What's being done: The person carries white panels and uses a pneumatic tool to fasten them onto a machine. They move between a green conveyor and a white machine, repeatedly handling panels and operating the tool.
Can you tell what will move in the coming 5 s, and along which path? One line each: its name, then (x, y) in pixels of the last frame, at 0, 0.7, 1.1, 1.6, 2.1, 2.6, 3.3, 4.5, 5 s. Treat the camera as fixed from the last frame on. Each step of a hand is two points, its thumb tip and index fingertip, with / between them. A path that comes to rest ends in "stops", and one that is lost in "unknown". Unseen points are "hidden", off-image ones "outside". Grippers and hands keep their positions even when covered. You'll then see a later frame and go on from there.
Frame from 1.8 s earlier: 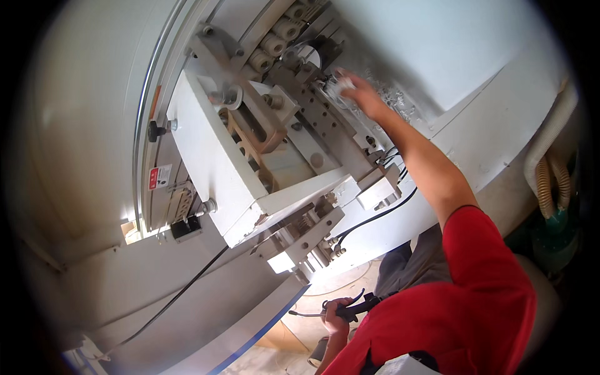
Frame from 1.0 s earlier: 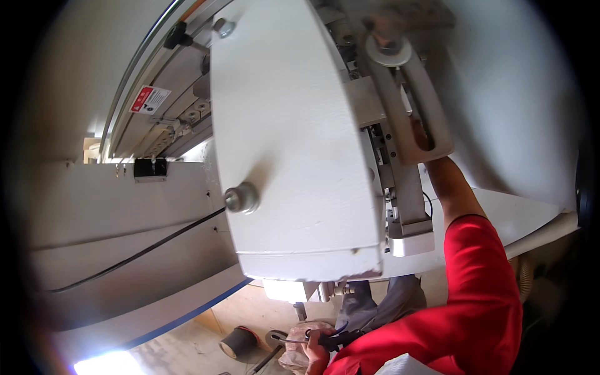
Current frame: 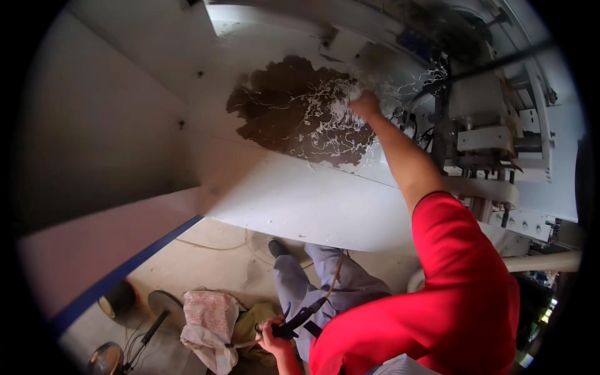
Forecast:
black and blue air gun: (289, 326) (284, 313) (312, 212) (417, 97) (368, 160) (255, 224) (261, 284) outside (170, 362)
clump of white shavings: (347, 103) (321, 128) (325, 130) (325, 130) (325, 130) (325, 130) (303, 142) outside hidden
left hand: (266, 323)/(273, 324) (266, 309)/(275, 309) (313, 180)/(318, 195) (302, 187)/(281, 173) (316, 214)/(289, 191) (274, 235)/(274, 228) (276, 288)/(259, 272) outside (164, 356)/(161, 357)
right hand: (355, 103)/(364, 92) (310, 129)/(326, 105) (325, 239)/(325, 188) (405, 92)/(403, 94) (340, 175)/(339, 168) (365, 158)/(367, 150) (306, 158)/(307, 136) outside (143, 267)/(144, 260)

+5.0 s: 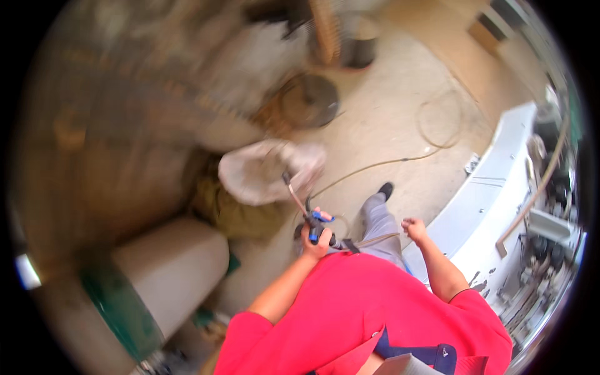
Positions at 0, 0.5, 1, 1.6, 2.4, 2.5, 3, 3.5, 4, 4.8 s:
black and blue air gun: (315, 225) (508, 120) (531, 70) hidden hidden hidden hidden hidden hidden hidden
left hand: (329, 230)/(324, 212) (505, 123)/(513, 117) (528, 64)/(531, 68) unknown
right hand: (403, 221)/(405, 219) (530, 153)/(525, 151) (566, 115)/(563, 113) unknown

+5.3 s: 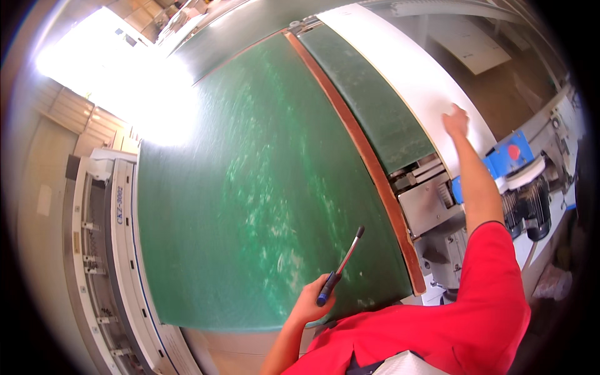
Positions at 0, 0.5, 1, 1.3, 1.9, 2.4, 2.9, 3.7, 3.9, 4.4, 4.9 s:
black and blue air gun: (329, 286) (334, 266) (318, 257) (251, 295) (218, 265) (256, 280) (286, 358) (284, 357) (289, 351) (283, 350) (287, 354)
wide white panel: (414, 77) (383, 104) (300, 151) (245, 196) (179, 116) stops
left hand: (332, 290)/(334, 281) (338, 280)/(338, 267) (325, 269)/(307, 254) (261, 300)/(251, 294) (229, 266)/(232, 270) (265, 295)/(264, 290) (277, 361)/(286, 351) (277, 362)/(285, 353) (283, 358)/(289, 348) stops
right hand: (444, 116)/(453, 104) (439, 133)/(448, 123) (363, 182)/(368, 168) (301, 222)/(301, 208) (281, 269)/(280, 255) (316, 255)/(315, 247) (321, 198)/(322, 199) (338, 189)/(336, 190) (336, 188)/(334, 191) (339, 193)/(337, 198) (341, 198)/(341, 201)

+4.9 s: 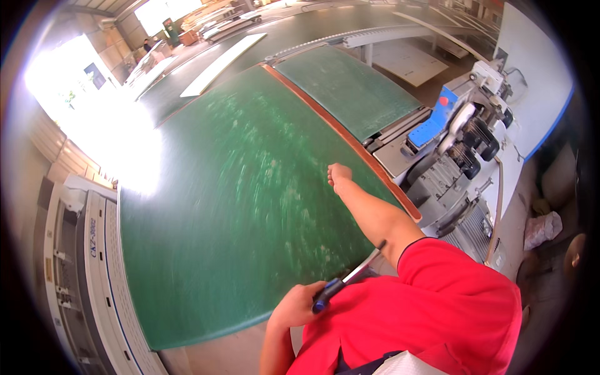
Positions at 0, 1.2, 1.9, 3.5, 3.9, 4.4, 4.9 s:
black and blue air gun: (328, 292) (322, 296) (316, 279) (319, 273) (324, 266) (338, 252) (344, 246)
left hand: (327, 302)/(331, 286) (316, 305)/(321, 288) (314, 296)/(316, 281) (322, 281)/(316, 272) (330, 273)/(321, 264) (346, 258)/(337, 252) (352, 253)/(343, 246)
right hand: (330, 166)/(330, 169) (315, 148)/(316, 152) (322, 150)/(322, 153) (333, 203)/(329, 203) (334, 200)/(330, 200) (341, 193)/(336, 193) (350, 177)/(346, 177)

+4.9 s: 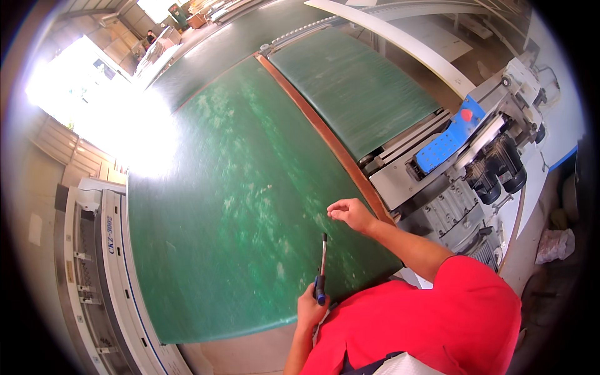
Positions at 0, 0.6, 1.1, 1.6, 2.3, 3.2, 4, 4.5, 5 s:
black and blue air gun: (320, 286) (339, 274) (343, 269) (349, 230) (287, 323) (284, 374) outside (273, 372) outside
long narrow white panel: (403, 39) (398, 55) (375, 66) (354, 92) (245, 206) (181, 309) (208, 281) (167, 347) (196, 64)
left hand: (326, 295)/(320, 284) (341, 293)/(335, 288) (343, 275)/(339, 264) (361, 239)/(354, 226) (301, 323)/(289, 316) outside/(276, 369) outside (283, 368)/(277, 365) outside
right hand: (333, 211)/(330, 208) (434, 76)/(446, 76) (417, 83)/(421, 82) (376, 110)/(379, 111) (303, 237)/(305, 218) (259, 296)/(258, 292) (275, 296)/(275, 295) (235, 305)/(238, 297) (264, 311)/(264, 291)

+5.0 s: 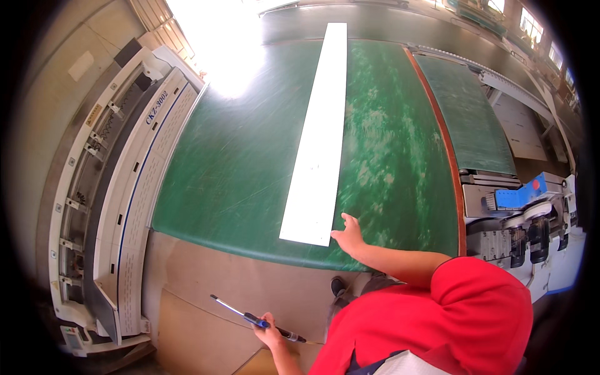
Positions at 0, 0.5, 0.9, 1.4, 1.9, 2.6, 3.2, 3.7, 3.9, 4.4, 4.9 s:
black and blue air gun: (256, 321) (288, 304) (287, 288) (334, 280) (381, 265) (402, 236) (385, 223) (400, 226) (420, 246) (493, 297) (550, 181)
L-shaped wooden stick: (522, 300) (522, 300) (522, 300) (522, 300) (522, 300) (522, 300) (522, 300) (522, 300) (502, 327) hidden (563, 158)
left hand: (269, 312)/(264, 316) (301, 304)/(292, 296) (301, 295)/(295, 280) (342, 286)/(343, 273) (386, 271)/(389, 259) (406, 243)/(410, 231) (388, 233)/(393, 224) (403, 241)/(407, 229) (421, 256)/(425, 241) (488, 305)/(495, 293) (554, 195)/(551, 179)
right hand: (330, 231)/(340, 212) (272, 255)/(268, 256) (340, 265)/(338, 259) (368, 258)/(366, 252) (404, 244)/(399, 238) (426, 227)/(422, 223) (425, 212)/(421, 207) (517, 280)/(520, 284) (493, 329)/(497, 337) unknown

